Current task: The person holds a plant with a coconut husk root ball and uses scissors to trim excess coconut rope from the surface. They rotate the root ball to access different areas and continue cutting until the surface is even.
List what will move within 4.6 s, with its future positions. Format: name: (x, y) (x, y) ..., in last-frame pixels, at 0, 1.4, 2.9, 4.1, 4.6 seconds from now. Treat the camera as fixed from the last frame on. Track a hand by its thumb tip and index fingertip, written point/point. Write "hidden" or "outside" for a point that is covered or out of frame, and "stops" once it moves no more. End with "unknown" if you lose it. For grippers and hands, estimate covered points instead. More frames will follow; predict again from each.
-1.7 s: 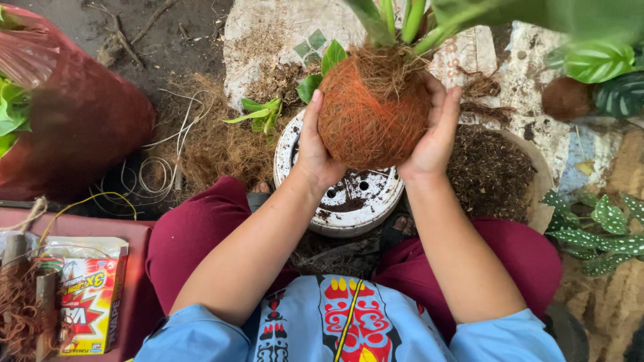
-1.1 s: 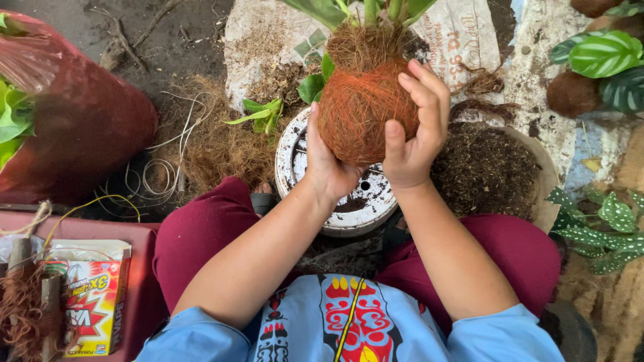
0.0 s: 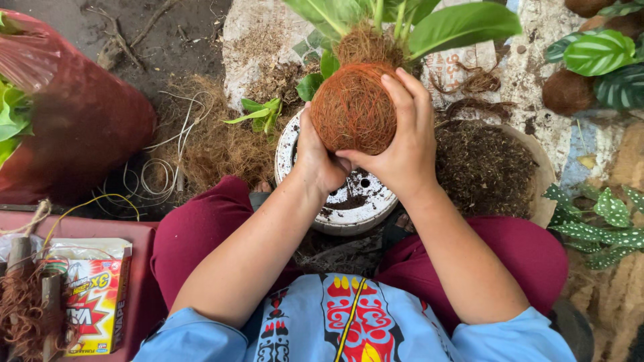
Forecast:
leafy plant with coconut husk root ball: (356, 106) (355, 94) (357, 104) (355, 135) (373, 134)
left hand: (306, 103)/(351, 97) (304, 93)/(349, 84) (280, 98)/(338, 83) (312, 123)/(312, 115) (321, 132)/(328, 135)
right hand: (337, 154)/(386, 76) (353, 140)/(381, 69) (447, 80)/(426, 50) (405, 106)/(392, 104) (360, 144)/(354, 131)

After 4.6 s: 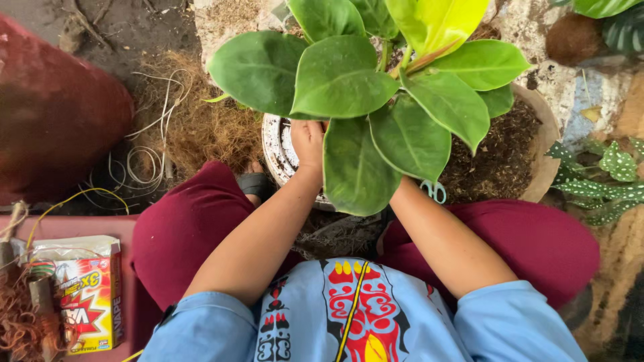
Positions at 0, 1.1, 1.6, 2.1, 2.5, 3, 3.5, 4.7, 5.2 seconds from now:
leafy plant with coconut husk root ball: (367, 111) (340, 114) (340, 120) (352, 115) (352, 114) (348, 118) (344, 116) (347, 114) (352, 119)
scissors with light blue handles: (434, 188) (434, 188) (434, 188) (434, 188) (434, 188) (434, 188) (422, 178) (411, 151) (420, 138)
left hand: (311, 112)/(320, 115) (330, 156)/(333, 115) (329, 146)/(333, 122) (343, 145)/(327, 94) (313, 104)/(328, 100) (310, 110)/(311, 109) (308, 114)/(297, 93) (349, 110)/(332, 92) (334, 109)/(331, 98)
right hand: (354, 123)/(347, 108) (337, 159)/(373, 92) (350, 154)/(373, 102) (341, 151)/(385, 83) (356, 142)/(356, 118) (426, 138)/(429, 131) (421, 180)/(432, 169) (414, 175)/(426, 129) (418, 159)/(426, 110)

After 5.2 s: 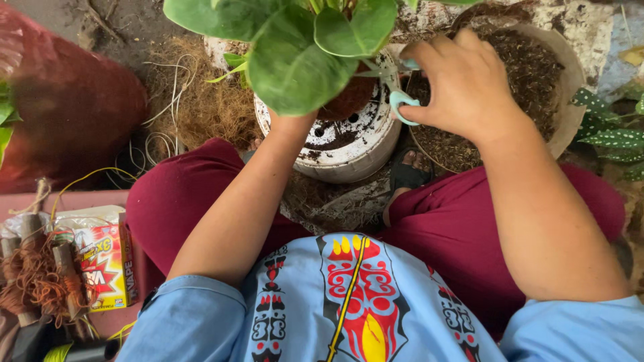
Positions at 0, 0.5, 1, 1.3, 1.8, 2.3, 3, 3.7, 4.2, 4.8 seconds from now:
scissors with light blue handles: (395, 82) (377, 76) (361, 83) (358, 84) (362, 89) (354, 102) (347, 101) (359, 79) (357, 86) (370, 81)
left hand: (321, 72)/(316, 60) (317, 73)/(305, 60) (316, 73)/(303, 63) (315, 67)/(302, 55) (306, 59)/(296, 40) (309, 61)/(302, 49) (330, 95)/(304, 32) (345, 76)/(330, 50) (339, 67)/(327, 54) (332, 66)/(323, 45)
right hand: (406, 112)/(408, 56) (389, 91)/(386, 46) (373, 90)/(372, 55) (373, 93)/(368, 60) (379, 94)/(376, 66) (352, 92)/(358, 58) (351, 86)/(365, 55) (386, 97)/(388, 54) (378, 100)/(382, 59) (390, 97)/(394, 68)

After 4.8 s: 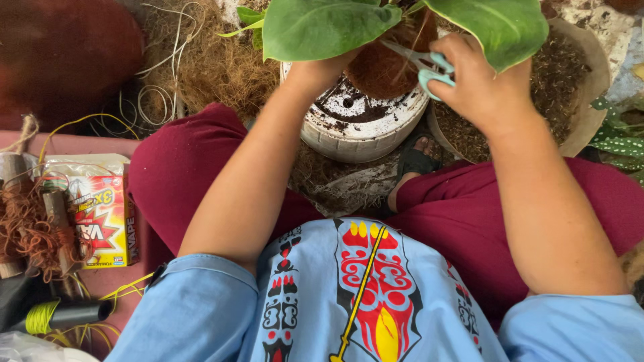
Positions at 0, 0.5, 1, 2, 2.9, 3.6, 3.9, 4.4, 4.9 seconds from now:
leafy plant with coconut husk root ball: (384, 58) (382, 57) (388, 57) (396, 38) (360, 22) (368, 44) (369, 45) (371, 52) (374, 53)
scissors with light blue handles: (424, 63) (452, 70) (432, 66) (463, 31) (497, 7) (451, 18) (456, 15) (443, 23) (447, 28)
left hand: (369, 39)/(363, 13) (329, 115)/(337, 102) (345, 36)/(348, 23) outside outside (310, 9)/(354, 16) (312, 10)/(358, 18) (318, 13)/(359, 21) (323, 15)/(362, 24)
right hand: (429, 84)/(441, 52) (458, 102)/(473, 57) (431, 99)/(457, 51) (464, 10)/(475, 10) (480, 57)/outside (451, 52)/outside (460, 49)/outside (453, 55)/outside (455, 51)/outside

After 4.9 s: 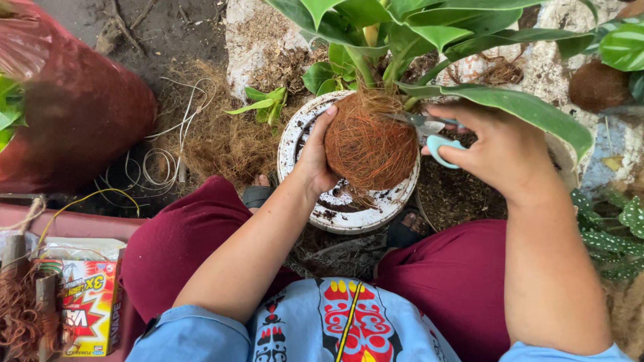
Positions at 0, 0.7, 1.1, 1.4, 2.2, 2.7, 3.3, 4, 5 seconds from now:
leafy plant with coconut husk root ball: (370, 139) (370, 134) (367, 134) (368, 134) (347, 109) (340, 100) (357, 118) (365, 126) (367, 127)
scissors with light blue handles: (429, 130) (427, 128) (416, 129) (419, 127) (469, 130) (413, 167) (422, 117) stops
left hand: (330, 107)/(360, 113) (332, 112)/(341, 104) (335, 115)/(333, 108) (333, 115)/(334, 106) (305, 94)/(310, 81) (289, 88)/(316, 77) (313, 97)/(325, 82) (324, 103)/(333, 91) (328, 102)/(337, 91)
right hand: (435, 146)/(435, 108) (429, 141)/(429, 108) (408, 148)/(425, 109) (409, 141)/(422, 112) (457, 157)/(470, 118) (421, 173)/(407, 148) (429, 143)/(442, 96) (425, 142)/(435, 90) (427, 132)/(430, 99)

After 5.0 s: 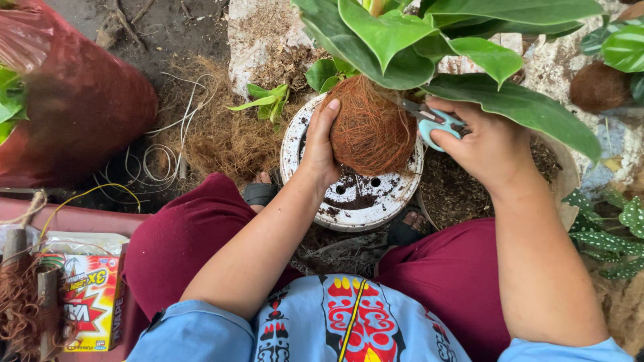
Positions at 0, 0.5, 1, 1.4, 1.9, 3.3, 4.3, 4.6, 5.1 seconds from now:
leafy plant with coconut husk root ball: (371, 126) (367, 124) (366, 121) (368, 124) (368, 125) (364, 119) (375, 106) (363, 98) (378, 123)
scissors with light blue handles: (427, 118) (416, 132) (442, 121) (432, 122) (429, 122) (442, 134) (441, 121) (440, 118) (453, 120)
left hand: (333, 101)/(342, 90) (331, 102)/(335, 90) (324, 97)/(337, 85) (327, 101)/(337, 90) (327, 100)/(342, 91) (318, 96)/(343, 93) (301, 87)/(334, 79) (316, 97)/(325, 75) (325, 96)/(355, 96)
right hand: (432, 131)/(436, 99) (414, 149)/(417, 118) (436, 148)/(456, 98) (425, 148)/(438, 96) (432, 134)/(436, 103) (435, 165)/(444, 115) (425, 101)/(402, 87) (433, 101)/(412, 87) (451, 96)/(394, 91)

